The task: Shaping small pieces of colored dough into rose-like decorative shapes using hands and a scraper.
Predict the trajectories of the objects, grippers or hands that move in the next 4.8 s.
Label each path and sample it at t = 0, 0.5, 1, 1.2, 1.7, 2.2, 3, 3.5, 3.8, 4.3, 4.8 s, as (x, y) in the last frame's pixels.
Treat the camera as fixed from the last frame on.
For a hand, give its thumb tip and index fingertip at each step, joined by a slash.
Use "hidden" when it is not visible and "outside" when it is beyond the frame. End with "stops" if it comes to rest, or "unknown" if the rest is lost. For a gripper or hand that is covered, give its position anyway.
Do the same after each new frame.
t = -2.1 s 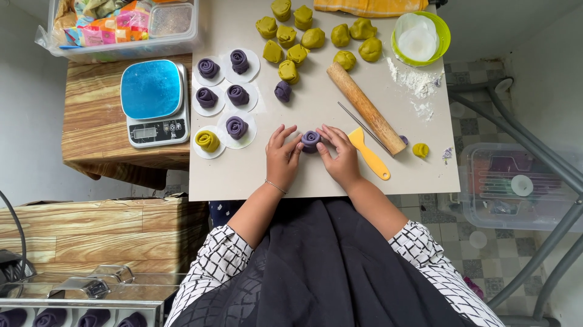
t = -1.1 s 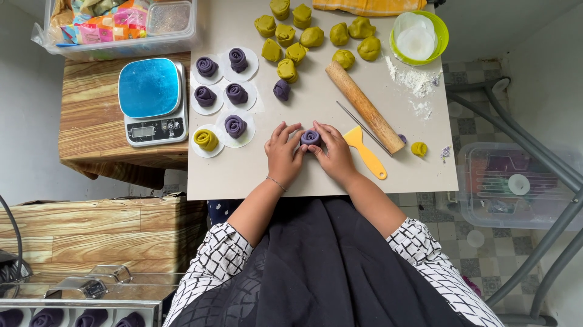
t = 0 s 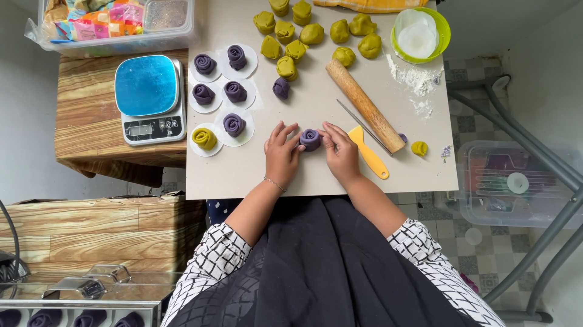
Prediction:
right hand: (324, 137)/(322, 126) (326, 142)/(322, 132) (318, 140)/(320, 122) (316, 143)/(322, 123) (313, 147)/(320, 128) (311, 147)/(321, 127) (312, 147)/(321, 126) (312, 146)/(319, 119) (309, 148)/(318, 120) (310, 149)/(318, 118) (309, 153)/(317, 121)

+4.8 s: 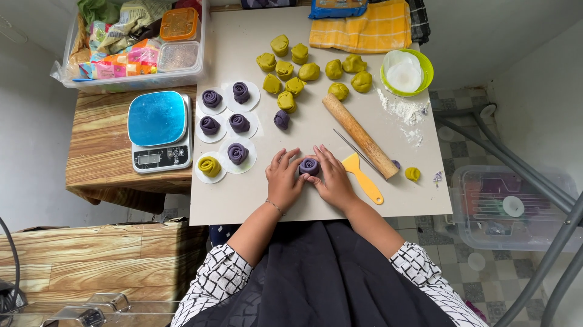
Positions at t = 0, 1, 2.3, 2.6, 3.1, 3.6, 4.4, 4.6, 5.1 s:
purple dough rose: (309, 167) (309, 167) (309, 167) (309, 167) (309, 167) (309, 167) (307, 166) (306, 166) (280, 178)
yellow plastic scraper: (363, 179) (363, 179) (363, 179) (363, 179) (358, 178) (346, 187) (326, 179) (328, 178) (301, 187)
round white paper liner: hidden hidden (323, 186) (270, 189) (277, 187) (272, 188) (265, 189) stops
left hand: (306, 176)/(304, 161) (387, 154)/(379, 137) (319, 165)/(322, 165) (269, 169)/(272, 168) (282, 181)/(272, 165) (301, 176)/(295, 159) (304, 173)/(299, 161) (304, 173)/(299, 160) (279, 187)/(270, 171)
right hand: (307, 179)/(315, 149) (400, 82)/(413, 68) (323, 186)/(323, 169) (344, 171)/(344, 161) (366, 192)/(375, 186) (356, 194)/(356, 185) (339, 181)/(335, 173) (341, 178)/(337, 172) (314, 186)/(310, 181)

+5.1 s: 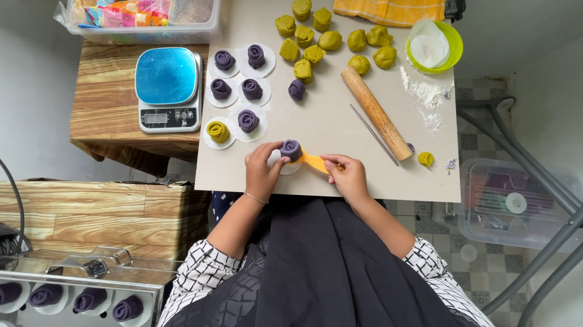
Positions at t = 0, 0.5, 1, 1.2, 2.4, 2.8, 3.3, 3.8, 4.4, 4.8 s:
purple dough rose: (291, 150) (283, 154) (285, 153) (285, 153) (264, 151) (240, 151) stops
yellow plastic scraper: (313, 161) (306, 164) (308, 167) (338, 149) (349, 150) (349, 150) (349, 150) (340, 138) (341, 127) (345, 101)
round white paper liner: (286, 163) (286, 163) (286, 163) (281, 156) (262, 157) (240, 155) stops
purple dough lump: (297, 90) (297, 90) (297, 90) (297, 90) (297, 90) (297, 90) (297, 90) (297, 90) (303, 88) (303, 100)
left hand: (290, 159)/(283, 142) (288, 166)/(274, 143) (285, 164)/(275, 142) (285, 166)/(272, 140) (274, 171)/(247, 152) (251, 171)/(223, 154) (265, 181)/(234, 164) (275, 173)/(270, 160) (307, 95)/(297, 78) (308, 109)/(300, 89)
right hand: (326, 161)/(323, 156) (317, 163)/(312, 158) (324, 168)/(317, 163) (353, 156)/(348, 149) (280, 177)/(278, 153) (262, 173)/(256, 154) (262, 172)/(256, 158) (340, 151)/(337, 145) (335, 161)/(337, 142) (343, 130)/(342, 115)

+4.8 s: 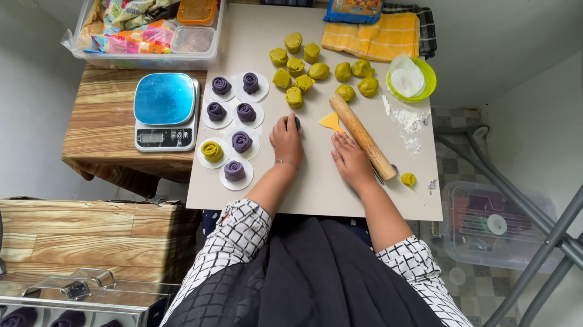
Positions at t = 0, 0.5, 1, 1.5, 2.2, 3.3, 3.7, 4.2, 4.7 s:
yellow plastic scraper: (334, 125) (324, 111) (334, 123) stops
purple dough lump: (295, 124) (305, 129) (313, 131) (317, 136) (312, 129) (313, 132) (307, 129) (316, 131) (318, 134)
left hand: (299, 131)/(292, 113) (313, 138)/(302, 119) (310, 138)/(311, 126) (313, 143)/(314, 134) (308, 132)/(314, 118) (311, 140)/(314, 126) (303, 135)/(310, 125) (308, 132)/(308, 127) (305, 128)/(309, 133)
right hand: (332, 151)/(332, 138) (330, 120)/(325, 112) (309, 131)/(307, 117) (314, 139)/(314, 136) (317, 131)/(319, 120) (312, 127)/(307, 124) (313, 124)/(306, 123) (311, 132)/(320, 131) (305, 141)/(324, 144)

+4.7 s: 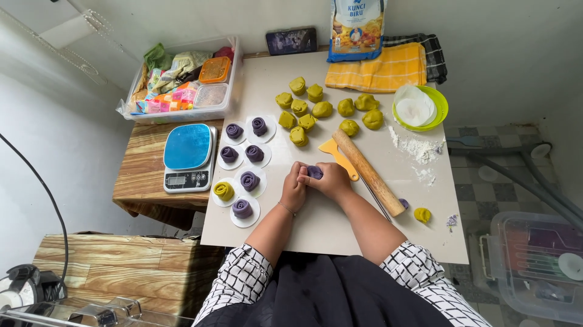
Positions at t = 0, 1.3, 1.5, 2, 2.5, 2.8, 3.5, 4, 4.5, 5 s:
purple dough lump: (313, 172) (302, 166) (307, 173) (310, 168) (307, 164) (300, 169) (306, 169) (298, 176) (300, 171) (301, 166)
left hand: (301, 166)/(308, 171) (303, 166)/(305, 160) (307, 171)/(310, 171) (301, 165)/(304, 161) (305, 168)/(310, 166) (296, 166)/(302, 167) (298, 164)/(312, 163) (293, 161)/(307, 158) (307, 168)/(298, 186) (306, 169)/(304, 154)
right hand: (298, 180)/(321, 181) (307, 155)/(317, 179) (301, 161)/(308, 178) (302, 160)/(316, 173) (316, 156)/(313, 153) (299, 164)/(300, 156) (310, 157)/(306, 155) (285, 183)/(294, 155) (308, 161)/(301, 157) (322, 152)/(310, 155)

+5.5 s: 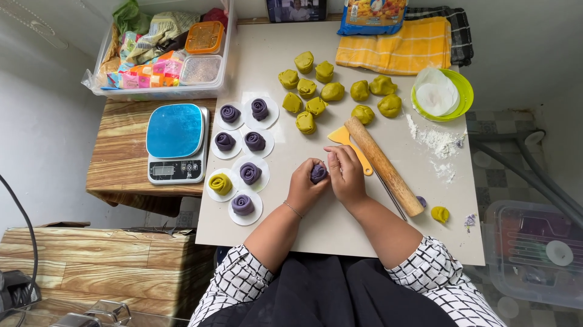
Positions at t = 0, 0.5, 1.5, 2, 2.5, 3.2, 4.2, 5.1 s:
left hand: (328, 176)/(324, 169) (339, 183)/(332, 178) (319, 163)/(326, 168) (323, 171)/(322, 189) (319, 174)/(325, 150) (322, 170)/(333, 172) (309, 166)/(323, 157) (299, 157)/(312, 148)
right hand: (334, 153)/(324, 149) (337, 150)/(325, 153) (341, 149)/(329, 150) (327, 159)/(312, 160) (323, 157)/(320, 141) (325, 157)/(332, 179) (311, 170)/(309, 155) (312, 168)/(304, 148)

